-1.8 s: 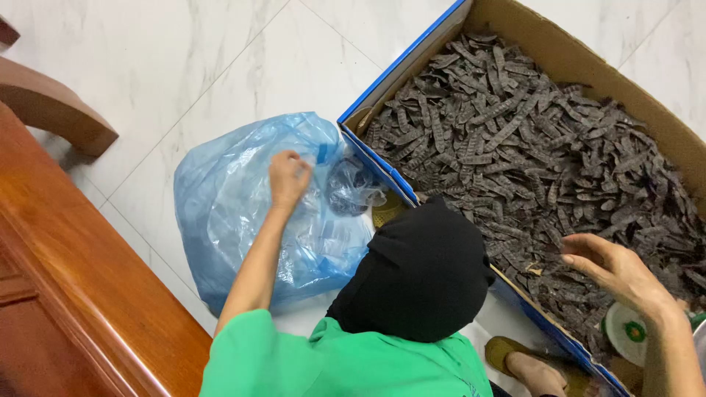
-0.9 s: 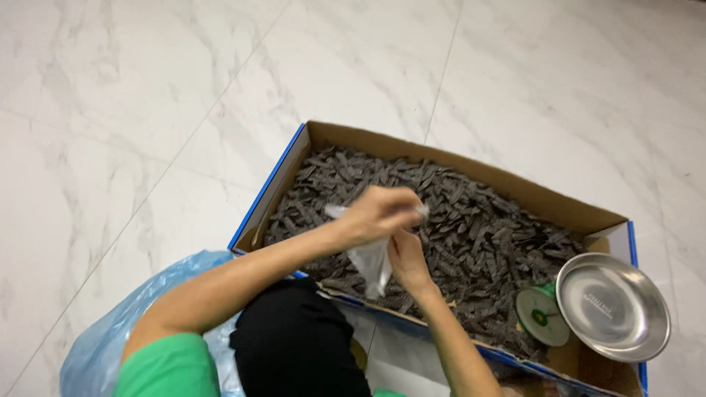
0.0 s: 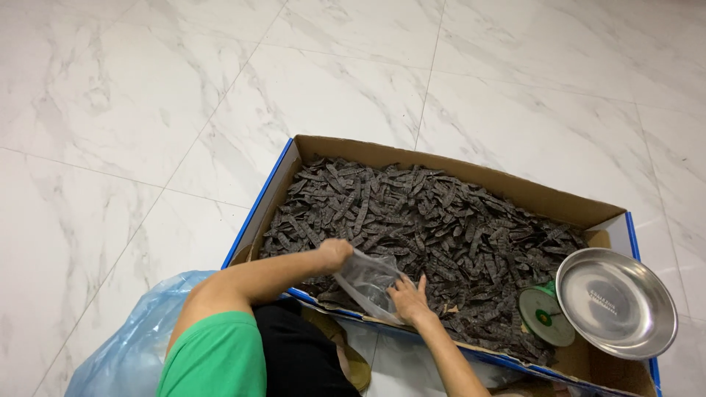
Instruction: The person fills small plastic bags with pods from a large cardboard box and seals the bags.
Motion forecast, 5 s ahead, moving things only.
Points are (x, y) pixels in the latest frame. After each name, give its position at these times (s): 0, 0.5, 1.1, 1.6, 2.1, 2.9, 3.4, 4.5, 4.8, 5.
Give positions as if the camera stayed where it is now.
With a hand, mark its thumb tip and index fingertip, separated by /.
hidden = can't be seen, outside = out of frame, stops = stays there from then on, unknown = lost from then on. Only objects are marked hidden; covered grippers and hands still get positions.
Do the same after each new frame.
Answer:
small clear plastic bag: (370, 285) (368, 276) (378, 281) (366, 282) (379, 280) (363, 272) (358, 272) (356, 272) (365, 278) (367, 281)
dark dried pod: hidden hidden hidden (417, 245) (380, 247) hidden hidden hidden hidden hidden
left hand: (340, 264)/(342, 260) (341, 260)/(345, 258) (340, 271)/(346, 262) (329, 263)/(332, 256) (346, 272)/(351, 251) (321, 279)/(329, 263) (318, 277)/(328, 258) (324, 277)/(333, 252) (323, 284)/(332, 259) (325, 285)/(333, 261)
right hand: (397, 314)/(388, 288) (391, 298)/(390, 291) (405, 253)/(407, 232) (434, 243)/(440, 238) (400, 257)/(401, 255) (391, 258)/(393, 239) (386, 263)/(383, 255) (377, 288)/(381, 274) (397, 258)/(396, 255) (392, 253)/(395, 245)

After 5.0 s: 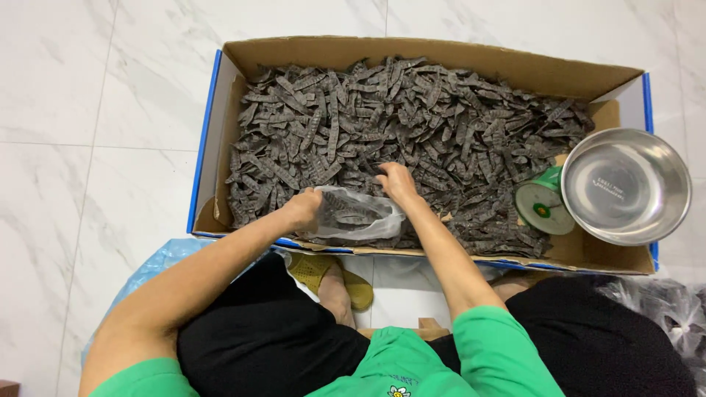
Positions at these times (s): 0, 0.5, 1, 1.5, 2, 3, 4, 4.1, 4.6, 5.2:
small clear plastic bag: (356, 215) (353, 216) (357, 217) (359, 211) (338, 206) (346, 204) (345, 208) (345, 210) (337, 206) (349, 196)
dark dried pod: hidden hidden hidden (389, 164) (339, 209) hidden hidden hidden hidden hidden
handful of dark dried pods: hidden hidden hidden hidden hidden hidden (436, 180) (435, 179) (337, 196) hidden
left hand: (311, 230)/(314, 201) (311, 231)/(315, 201) (312, 227)/(316, 201) (315, 218)/(320, 181) (309, 217)/(312, 179) (301, 211)/(307, 176) (301, 216)/(307, 177) (305, 216)/(309, 175) (308, 214)/(312, 172) (305, 205)/(311, 172)
right hand: (379, 178)/(381, 167) (362, 188)/(374, 168) (379, 201)/(387, 199) (408, 168)/(413, 171) (355, 214)/(358, 205) (433, 195)/(435, 187) (427, 192)/(432, 184) (428, 187)/(430, 182) (348, 206)/(347, 191) (384, 183)/(384, 180)

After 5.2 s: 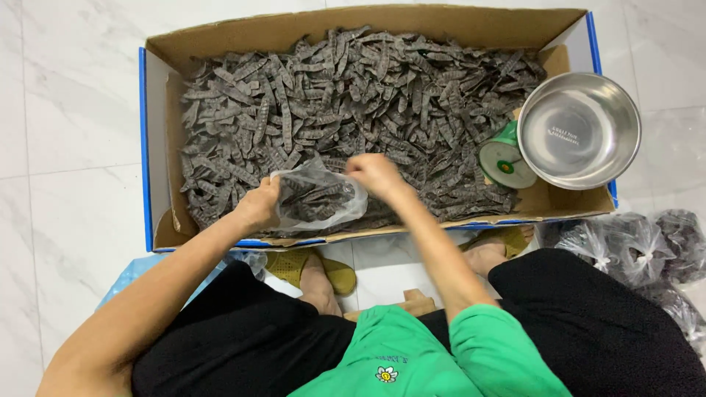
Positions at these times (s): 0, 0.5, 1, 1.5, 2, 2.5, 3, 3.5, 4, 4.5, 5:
small clear plastic bag: (318, 196) (329, 203) (335, 209) (333, 217) (358, 220) (338, 184) (325, 187) (327, 191) stops
handful of dark dried pods: hidden hidden hidden hidden (439, 167) (370, 142) (314, 186) hidden hidden hidden hidden
left hand: (274, 212)/(274, 178) (289, 218)/(288, 173) (293, 229)/(295, 187) (290, 227)/(292, 196) (343, 229)/(337, 186) (311, 205)/(299, 152) (296, 214)/(291, 169) (284, 207)/(288, 191) (285, 208)/(288, 196) (281, 210)/(285, 195) (299, 213)/(290, 179)
right hand: (350, 178)/(350, 174) (397, 230)/(390, 186) (404, 224)/(391, 197) (431, 184)/(425, 178) (425, 173)/(425, 173) (354, 161)/(354, 157) (325, 212)/(317, 188) (415, 211)/(429, 185) (428, 176)/(435, 166) (404, 209)/(416, 191) (408, 195)/(410, 184)

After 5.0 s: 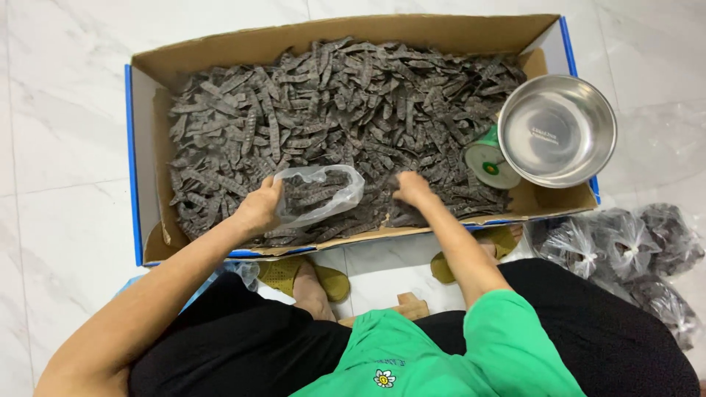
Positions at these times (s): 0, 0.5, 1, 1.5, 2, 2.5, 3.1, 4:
handful of dark dried pods: (388, 187) (328, 177) hidden hidden hidden hidden hidden hidden
left hand: (289, 217)/(278, 184) (285, 218)/(278, 168) (287, 219)/(271, 166) (274, 217)/(265, 166) (273, 219)/(264, 168) (274, 218)/(266, 167) (277, 218)/(263, 166) (272, 216)/(261, 162)
right hand: (397, 197)/(398, 185) (328, 185)/(328, 172) (365, 171)/(365, 168) (411, 205)/(391, 172) (404, 196)/(403, 193) (404, 181)/(407, 173) (378, 219)/(387, 188) (409, 198)/(410, 184)

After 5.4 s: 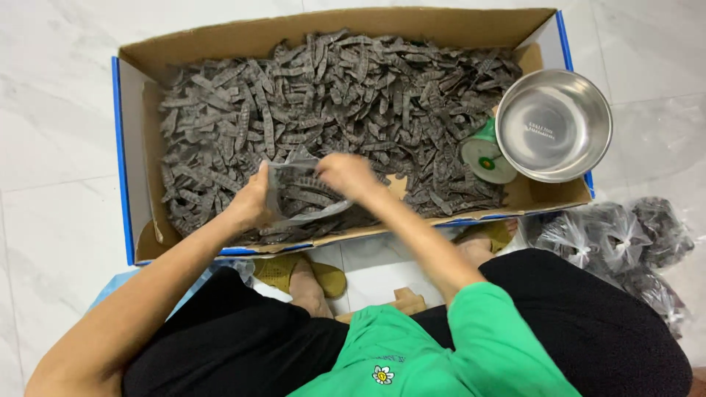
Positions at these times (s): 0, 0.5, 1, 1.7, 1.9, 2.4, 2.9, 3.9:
handful of dark dried pods: hidden hidden hidden hidden hidden hidden (382, 195) (363, 168)
left hand: (276, 220)/(261, 158) (285, 222)/(267, 157) (280, 222)/(267, 161) (276, 220)/(268, 160) (276, 218)/(269, 160) (276, 219)/(269, 162) (272, 221)/(268, 163) (283, 221)/(278, 165)
right hand: (323, 177)/(321, 168) (381, 194)/(394, 175) (365, 198)/(387, 177) (353, 186)/(367, 171) (358, 188)/(368, 179) (392, 220)/(400, 197) (394, 213)/(391, 191) (368, 179)/(369, 174)

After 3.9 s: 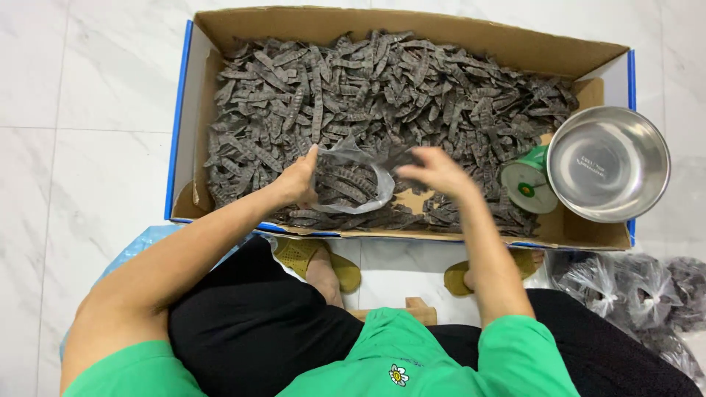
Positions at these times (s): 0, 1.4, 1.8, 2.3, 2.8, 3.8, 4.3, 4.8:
left hand: (311, 202)/(313, 147) (294, 197)/(296, 160) (294, 194)/(299, 153) (299, 182)/(308, 154) (301, 185)/(310, 155) (296, 184)/(306, 155) (298, 185)/(307, 159) (296, 186)/(302, 149)
right hand: (400, 174)/(402, 169) (389, 166)/(391, 162) (381, 226)/(394, 211) (461, 197)/(468, 186) (484, 172)/(483, 171) (448, 189)/(448, 175) (404, 202)/(417, 195) (432, 183)/(434, 184)

